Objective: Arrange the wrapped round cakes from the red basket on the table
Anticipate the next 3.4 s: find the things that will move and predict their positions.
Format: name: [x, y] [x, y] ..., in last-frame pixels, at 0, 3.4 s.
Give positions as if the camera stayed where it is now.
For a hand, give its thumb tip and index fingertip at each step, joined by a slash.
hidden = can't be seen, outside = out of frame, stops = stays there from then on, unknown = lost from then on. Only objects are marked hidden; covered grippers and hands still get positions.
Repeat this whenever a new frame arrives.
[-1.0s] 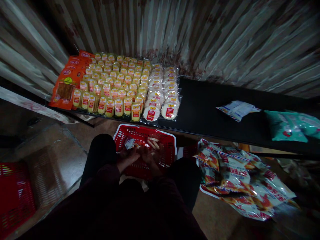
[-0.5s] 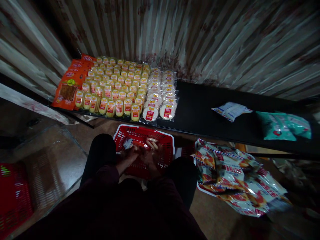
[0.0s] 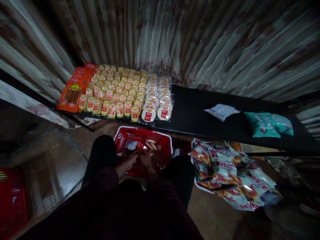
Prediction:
right hand: [140, 152]/[138, 150] [156, 152]/[158, 150]

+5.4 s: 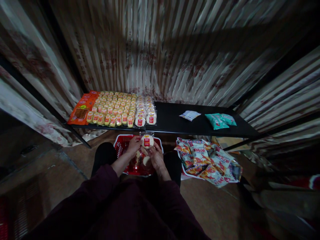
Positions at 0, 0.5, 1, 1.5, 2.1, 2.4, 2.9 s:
wrapped round white cake with red label: [147, 141] [148, 141] [142, 141] [146, 142] [152, 139] [157, 134] [164, 127]
left hand: [143, 141]/[142, 138] [146, 137]/[148, 138] [142, 136]/[144, 138] [144, 138]/[147, 139] [152, 134]/[153, 135] [156, 131]/[158, 131] [160, 126]/[161, 125]
right hand: [150, 146]/[151, 141] [149, 146]/[150, 140] [147, 147]/[146, 141] [153, 143]/[152, 140] [151, 143]/[153, 137] [157, 138]/[156, 134] [168, 128]/[166, 128]

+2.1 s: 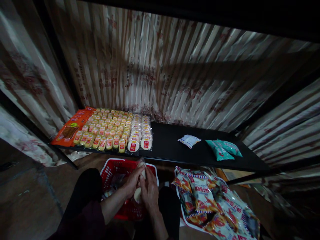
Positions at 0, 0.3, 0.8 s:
wrapped round white cake with red label: [142, 171] [149, 166] [158, 157]
left hand: [143, 166]/[145, 165] [147, 163]/[151, 162] [153, 157]/[154, 154]
right hand: [142, 178]/[144, 168] [149, 172]/[149, 165] [163, 159]/[161, 157]

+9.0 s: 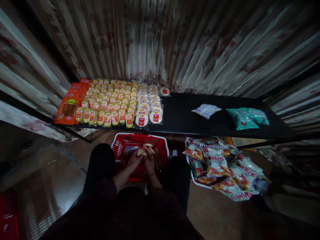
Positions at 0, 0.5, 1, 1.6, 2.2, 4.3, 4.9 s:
wrapped round white cake with red label: [142, 153] [148, 151] [146, 152] [148, 155] [145, 154] [142, 158] [148, 155]
left hand: [143, 155]/[140, 152] [150, 153]/[151, 152] [142, 152]/[144, 153] [143, 157]/[143, 156] [143, 154]/[142, 153] [142, 155]/[142, 156] [143, 155]/[145, 155]

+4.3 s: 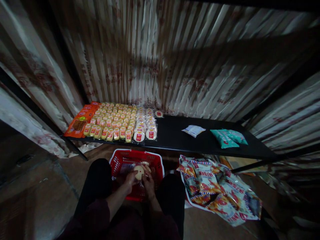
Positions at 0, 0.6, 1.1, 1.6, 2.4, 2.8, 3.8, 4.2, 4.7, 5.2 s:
wrapped round white cake with red label: [138, 173] [144, 170] [143, 172] [147, 166] [158, 157] [164, 148] [168, 131] [168, 128] [167, 124] [165, 120]
left hand: [139, 170]/[139, 171] [139, 170]/[141, 170] [142, 173]/[141, 172] [143, 163]/[143, 164] [155, 160]/[154, 155] [158, 151]/[158, 147] [162, 136]/[163, 132] [163, 134]/[165, 129] [166, 130]/[166, 125] [167, 125]/[166, 122]

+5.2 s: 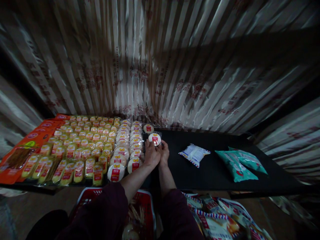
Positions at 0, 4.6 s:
wrapped round white cake with red label: [154, 139] [148, 134]
right hand: [159, 145]/[160, 141] [125, 222]/[125, 210]

